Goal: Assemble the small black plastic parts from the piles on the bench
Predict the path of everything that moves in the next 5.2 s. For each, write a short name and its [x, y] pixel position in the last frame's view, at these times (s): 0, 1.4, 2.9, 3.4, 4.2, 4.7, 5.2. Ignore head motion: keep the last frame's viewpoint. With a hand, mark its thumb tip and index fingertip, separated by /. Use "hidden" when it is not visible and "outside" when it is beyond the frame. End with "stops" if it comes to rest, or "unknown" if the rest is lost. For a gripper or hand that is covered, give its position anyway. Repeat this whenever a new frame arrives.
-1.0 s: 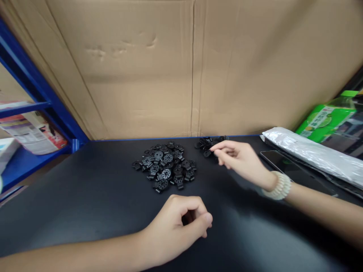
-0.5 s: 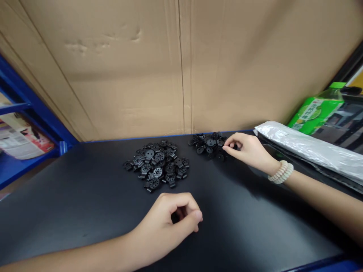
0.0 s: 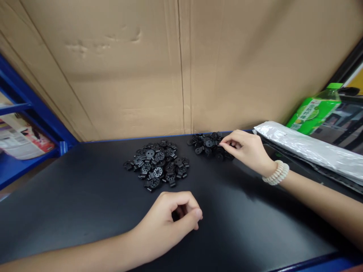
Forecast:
black plastic hinged disc clip: hidden hidden hidden [224, 154] [199, 201] stops
left hand: [201, 211]/[198, 225] [195, 198]/[189, 199] [200, 208]/[195, 223] [200, 207]/[197, 218] [202, 212]/[195, 211] [201, 200]/[193, 210] [199, 203]/[194, 212]
right hand: [222, 144]/[221, 146] [193, 196]/[198, 208] [230, 141]/[232, 148] [220, 154]/[220, 155] [198, 194]/[200, 198] [198, 194]/[205, 211] [197, 194]/[208, 212]

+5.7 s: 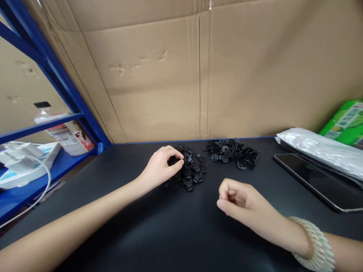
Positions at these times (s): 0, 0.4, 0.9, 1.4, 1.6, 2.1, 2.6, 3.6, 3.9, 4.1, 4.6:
black plastic hinged disc clip: hidden hidden hidden [245, 146] [240, 157] [212, 199] [219, 205] [218, 208] [206, 188] [178, 162] hidden
left hand: [183, 160]/[185, 160] [210, 214]/[222, 217] [202, 207]/[215, 222] [203, 211]/[215, 220] [202, 204]/[215, 203] [207, 197]/[213, 191] [214, 198]/[225, 199] [217, 202]/[216, 211] [202, 183]/[201, 190] [181, 158]/[181, 163] [203, 202]/[216, 196]
right hand: [215, 199]/[228, 204] [230, 172]/[244, 185] [248, 153]/[246, 153] [247, 147]/[247, 149] [241, 159]/[246, 160] [216, 224]/[225, 207] [216, 198]/[226, 207] [216, 201]/[230, 211] [218, 192]/[221, 203] [218, 187]/[220, 205] [228, 180]/[231, 190]

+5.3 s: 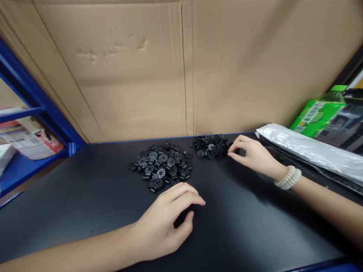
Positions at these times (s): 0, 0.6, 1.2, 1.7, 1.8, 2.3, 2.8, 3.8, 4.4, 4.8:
black plastic hinged disc clip: [228, 152] [205, 193] [200, 203] [202, 205] [200, 202] [150, 152] hidden hidden hidden hidden
black plastic hinged disc clip: hidden hidden hidden hidden hidden hidden [233, 161] [221, 171] [204, 195] [201, 198]
left hand: [190, 211]/[208, 207] [203, 208]/[203, 195] [197, 201]/[196, 210] [198, 202]/[197, 214] [197, 198]/[196, 208] [153, 147]/[152, 151] [183, 192]/[195, 198] [188, 205]/[199, 217] [193, 210]/[197, 205] [200, 204]/[200, 203]
right hand: [230, 152]/[231, 155] [208, 193]/[213, 195] [201, 202]/[207, 209] [201, 202]/[211, 213] [200, 201]/[209, 210] [202, 193]/[203, 209] [210, 180]/[210, 193] [218, 166]/[221, 167] [203, 194]/[204, 193] [201, 200]/[200, 201]

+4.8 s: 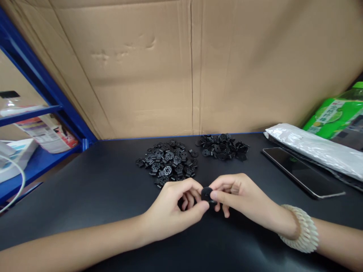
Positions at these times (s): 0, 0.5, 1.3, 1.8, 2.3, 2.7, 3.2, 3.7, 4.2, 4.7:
black plastic hinged disc clip: [208, 196] [208, 202] [210, 206] [182, 164] hidden hidden hidden hidden hidden hidden
black plastic hinged disc clip: hidden hidden hidden hidden hidden hidden [227, 158] [230, 156] [210, 195] [209, 201]
left hand: [206, 202]/[206, 201] [207, 195]/[201, 206] [211, 197]/[203, 208] [180, 160]/[178, 168] [166, 151]/[170, 149] [202, 219]/[213, 213] [201, 218]/[211, 215] [200, 206]/[210, 193] [198, 199]/[204, 199] [205, 197]/[203, 198]
right hand: [208, 198]/[206, 199] [206, 198]/[209, 206] [208, 199]/[219, 207] [211, 184]/[204, 188] [211, 184]/[206, 196] [224, 167]/[221, 168] [231, 162]/[228, 161] [231, 153]/[240, 164] [210, 197]/[214, 196] [207, 193]/[214, 209]

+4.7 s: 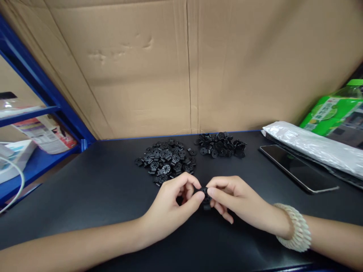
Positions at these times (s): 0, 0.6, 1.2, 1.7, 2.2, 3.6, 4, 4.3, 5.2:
black plastic hinged disc clip: [206, 197] [204, 199] [152, 140] hidden hidden hidden hidden hidden hidden
left hand: [202, 193]/[201, 194] [204, 193]/[200, 203] [152, 136]/[151, 142] [159, 142]/[162, 142] [198, 206]/[210, 204] [204, 198]/[196, 197] [205, 197]/[198, 196] [205, 195]/[197, 196] [205, 191]/[200, 199]
right hand: [204, 189]/[212, 205] [204, 193]/[211, 210] [208, 181]/[204, 200] [207, 182]/[204, 202] [228, 153]/[226, 153] [203, 191]/[208, 203] [206, 188]/[210, 205] [204, 188]/[206, 202] [205, 187]/[208, 202]

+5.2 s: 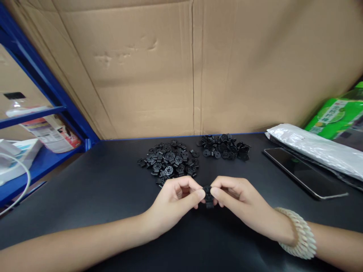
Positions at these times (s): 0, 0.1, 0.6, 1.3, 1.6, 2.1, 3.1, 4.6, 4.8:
black plastic hinged disc clip: [208, 196] [207, 195] [169, 150] hidden hidden hidden hidden hidden hidden
black plastic hinged disc clip: hidden hidden hidden hidden [241, 151] [210, 181] [209, 201] [177, 142] hidden
left hand: [209, 194]/[204, 202] [205, 191]/[202, 197] [173, 146]/[173, 148] [203, 217]/[217, 212] [203, 216]/[217, 212] [207, 199]/[206, 176] [212, 196]/[206, 204] [183, 145]/[185, 146] [200, 187]/[210, 184]
right hand: [209, 190]/[212, 205] [210, 189]/[211, 203] [210, 184]/[208, 200] [241, 152]/[240, 154] [243, 155]/[244, 153] [218, 188]/[212, 180] [209, 195]/[217, 205] [214, 179]/[215, 196] [219, 167]/[216, 170]

